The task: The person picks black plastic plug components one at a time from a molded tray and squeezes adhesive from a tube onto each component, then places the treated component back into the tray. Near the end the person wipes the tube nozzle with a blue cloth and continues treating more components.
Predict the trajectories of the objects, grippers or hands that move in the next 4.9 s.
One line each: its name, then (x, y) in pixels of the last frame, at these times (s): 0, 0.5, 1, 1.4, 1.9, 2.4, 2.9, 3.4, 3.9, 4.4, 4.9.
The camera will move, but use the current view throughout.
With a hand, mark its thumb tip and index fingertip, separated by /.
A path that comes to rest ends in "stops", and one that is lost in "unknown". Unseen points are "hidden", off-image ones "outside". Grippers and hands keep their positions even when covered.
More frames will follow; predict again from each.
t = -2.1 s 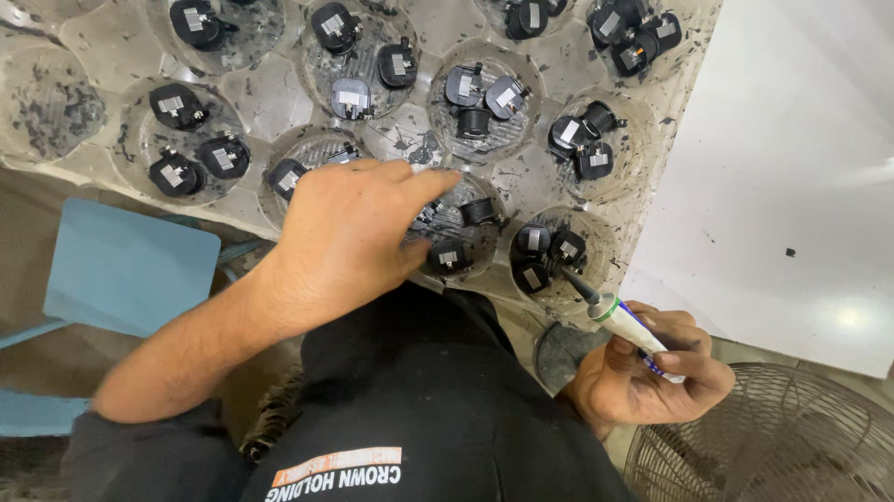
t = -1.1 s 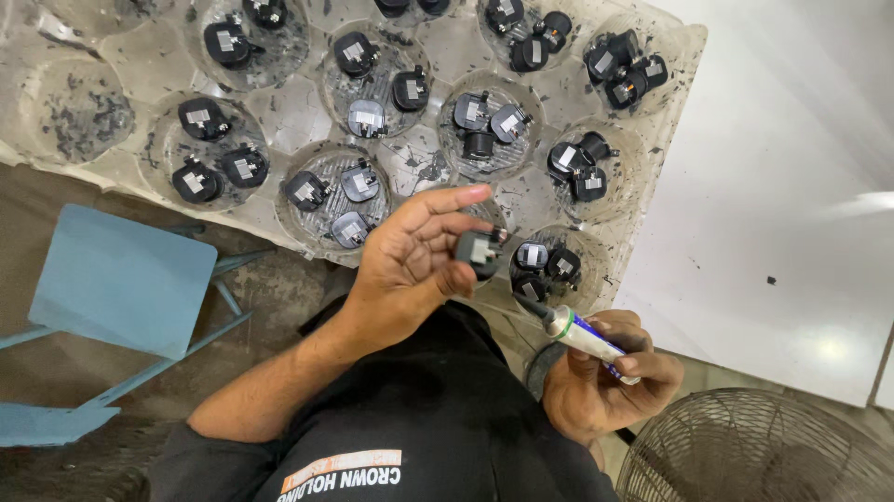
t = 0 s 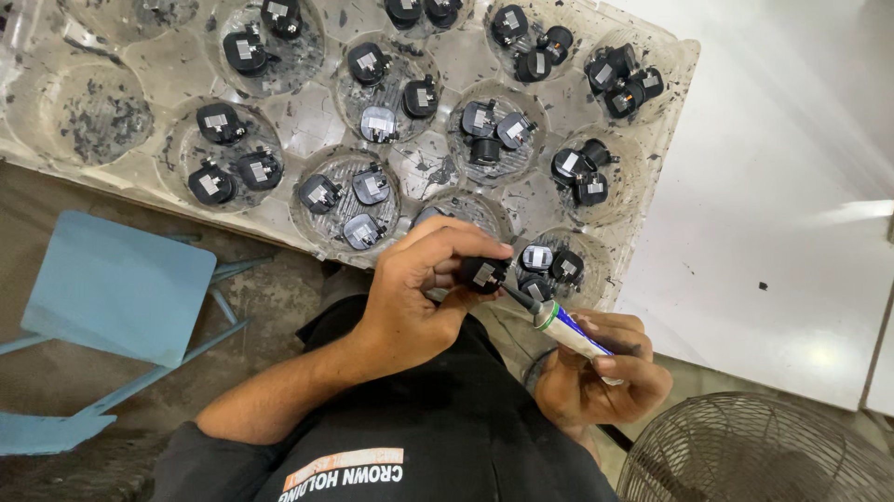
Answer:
white and blue adhesive tube: (570, 332) (556, 337) (557, 343) (556, 340) (571, 343) (575, 337) (574, 334) (650, 340) (644, 330) (661, 332) (681, 351)
black plug component: (483, 273) (485, 271) (484, 270) (484, 268) (512, 302) (505, 295) (498, 294) (487, 237) (485, 232) (490, 227) (490, 227)
left hand: (484, 289)/(502, 253) (471, 290)/(498, 245) (483, 292)/(497, 243) (488, 293)/(497, 241) (505, 328)/(523, 277) (495, 313)/(518, 270) (487, 307)/(516, 270) (484, 260)/(498, 211) (491, 258)/(478, 224) (524, 257)/(512, 219) (559, 291)/(571, 274)
right hand: (572, 335)/(613, 358) (557, 336)/(591, 366) (557, 344)/(591, 371) (559, 342)/(593, 369) (573, 345)/(612, 374) (567, 358)/(611, 368) (575, 331)/(614, 361) (646, 333)/(685, 378) (644, 330)/(682, 367) (659, 333)/(695, 367) (683, 357)/(712, 383)

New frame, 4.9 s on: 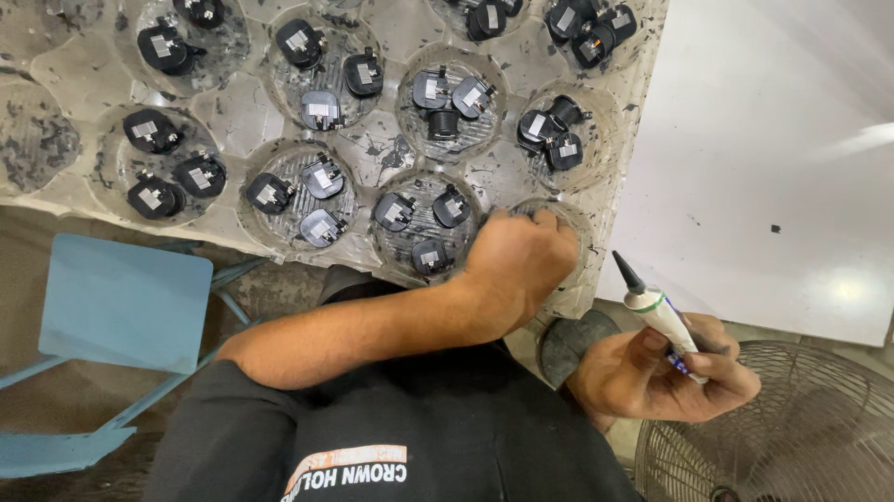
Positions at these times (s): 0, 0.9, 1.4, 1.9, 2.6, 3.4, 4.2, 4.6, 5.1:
white and blue adhesive tube: (665, 322) (592, 306) (572, 303) (577, 296) (578, 304) (593, 300) (581, 299) (632, 301) (689, 316)
black plug component: (530, 236) (496, 231) (488, 232) (494, 226) (492, 228) (510, 251) (502, 258) (493, 232) (565, 248)
left hand: (538, 266)/(548, 248) (483, 254)/(501, 200) (469, 252)/(490, 202) (484, 250)/(499, 194) (488, 256)/(497, 198) (500, 273)/(519, 219) (484, 271)/(509, 233) (490, 251)/(496, 198) (564, 273)/(570, 234)
right hand: (666, 330)/(700, 354) (587, 312)/(634, 325) (551, 345)/(603, 321) (553, 337)/(602, 319) (546, 359)/(598, 326) (585, 302)/(634, 321) (565, 327)/(614, 324) (628, 301)/(671, 321) (686, 327)/(725, 348)

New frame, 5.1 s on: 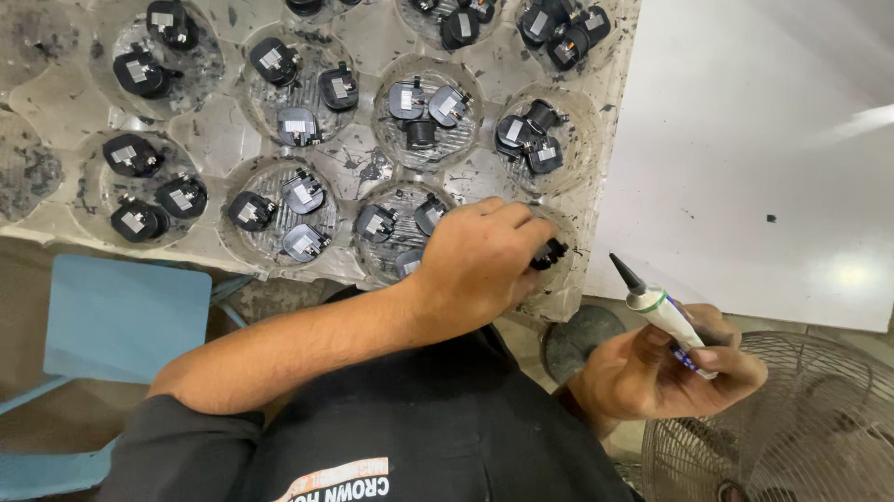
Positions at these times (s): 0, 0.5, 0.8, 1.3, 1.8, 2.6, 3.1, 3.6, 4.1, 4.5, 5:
white and blue adhesive tube: (668, 318) (669, 323) (653, 318) (686, 301) (628, 322) (562, 328) (566, 326) (569, 315) (573, 313) (572, 307) (653, 304)
black plug component: hidden hidden hidden (529, 204) (472, 230) (481, 262) (480, 255) (483, 255) (498, 268) (494, 263) (511, 235)
left hand: (543, 279)/(546, 240) (499, 255)/(520, 242) (491, 241)/(493, 242) (493, 239)/(530, 200) (472, 258)/(477, 199) (468, 286)/(490, 233) (483, 284)/(491, 226) (486, 281)/(493, 223) (489, 289)/(512, 238) (480, 279)/(507, 237) (492, 255)/(525, 215)
right hand: (665, 329)/(705, 349) (670, 333)/(702, 354) (647, 324)/(687, 351) (686, 323)/(718, 335) (617, 328)/(664, 354) (540, 382)/(589, 350) (540, 386)/(590, 353) (537, 379)/(594, 338) (543, 371)/(593, 341) (539, 363)/(598, 334) (644, 306)/(691, 336)

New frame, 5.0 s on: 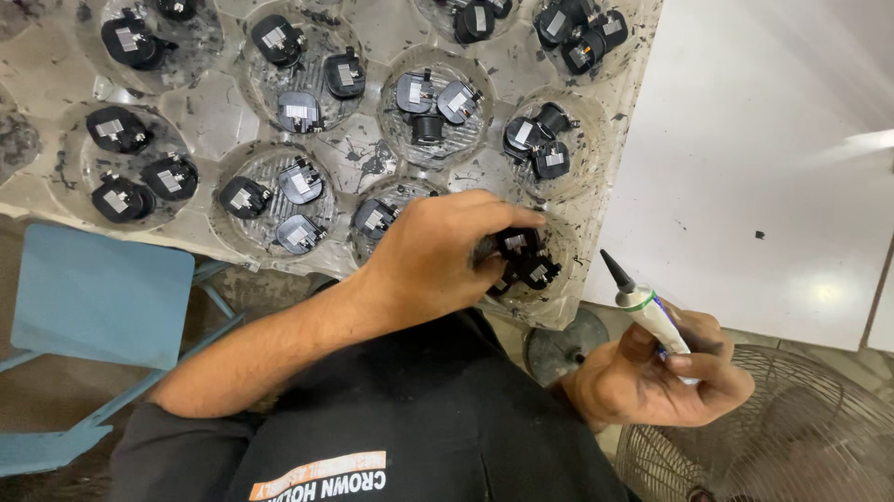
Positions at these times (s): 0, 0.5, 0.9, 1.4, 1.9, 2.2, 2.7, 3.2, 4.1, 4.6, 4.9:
white and blue adhesive tube: (655, 322) (668, 321) (664, 316) (622, 327) (586, 342) (572, 342) (568, 347) (564, 341) (579, 318) (578, 304) (652, 309)
black plug component: (500, 282) (503, 276) (505, 270) (509, 260) (494, 273) (492, 271) (490, 266) (485, 260) (500, 276) (493, 264) (499, 263)
left hand: (496, 261)/(534, 223) (504, 252)/(523, 224) (512, 301)/(481, 275) (502, 289)/(501, 240) (493, 289)/(510, 244) (474, 290)/(508, 240) (480, 293)/(507, 233) (483, 287)/(503, 230) (486, 297)/(516, 245) (486, 283)/(508, 235) (477, 288)/(509, 240)
right hand: (647, 324)/(690, 357) (656, 326)/(701, 360) (652, 330)/(694, 357) (621, 339)/(669, 344) (582, 342)/(631, 371) (571, 340)/(615, 370) (543, 374)/(598, 373) (536, 371)/(594, 366) (575, 314)/(610, 347) (566, 329)/(611, 335) (647, 309)/(682, 339)

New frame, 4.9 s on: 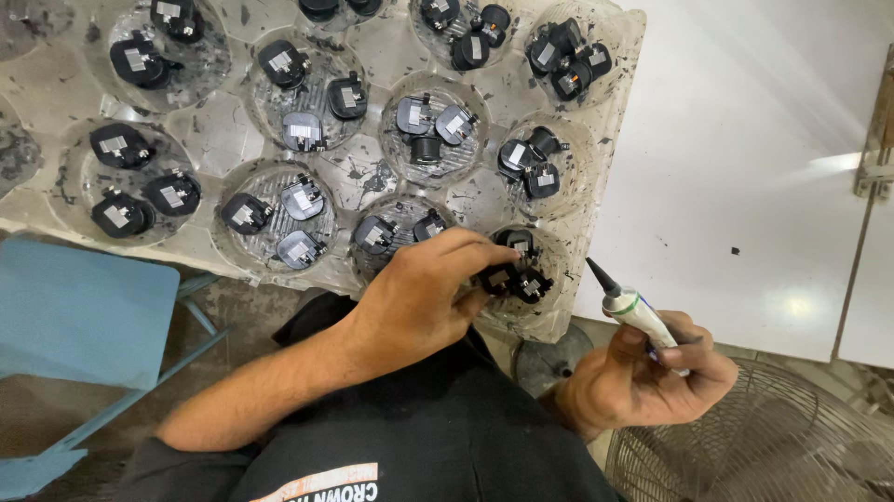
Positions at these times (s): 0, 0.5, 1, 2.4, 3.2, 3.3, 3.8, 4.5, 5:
white and blue adhesive tube: (643, 321) (641, 330) (580, 309) outside outside outside outside outside outside
left hand: (477, 302)/(508, 256) (498, 312)/(483, 279) (488, 327)/(459, 286) unknown
right hand: (638, 321)/(670, 349) (647, 334)/(674, 364) (579, 322)/(611, 334) outside outside outside outside outside outside

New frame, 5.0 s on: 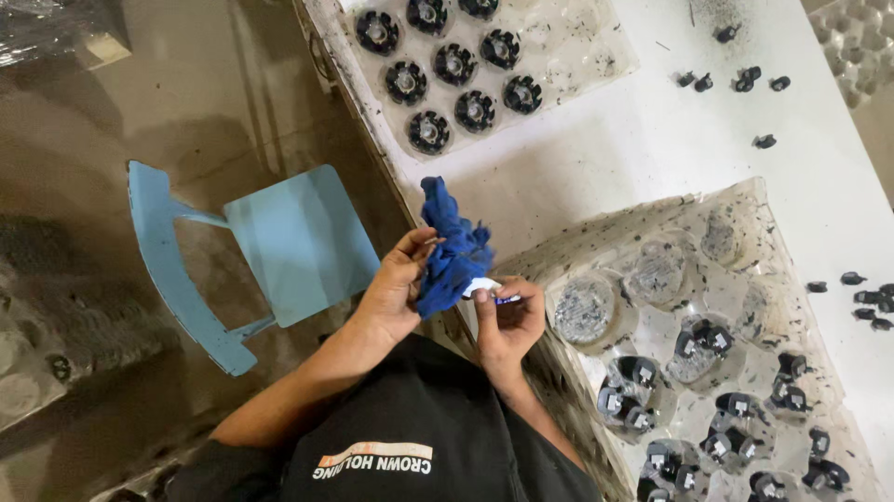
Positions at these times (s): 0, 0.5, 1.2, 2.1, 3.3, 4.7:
white and blue adhesive tube: (483, 289) (502, 317) (477, 318) (441, 328) (438, 354) (456, 364)
blue cloth: (450, 254) (461, 304) (432, 322) (414, 298) (428, 322) (447, 332)
left hand: (431, 239)/(431, 224) (456, 314)/(459, 285) (404, 301)/(429, 287) (421, 306)/(419, 299) (440, 315)/(441, 312) (460, 328)/(460, 321)
right hand: (482, 292)/(503, 293) (498, 317)/(518, 319) (475, 327)/(493, 331) (447, 342)/(448, 327) (421, 367)/(418, 365) (443, 372)/(437, 374)

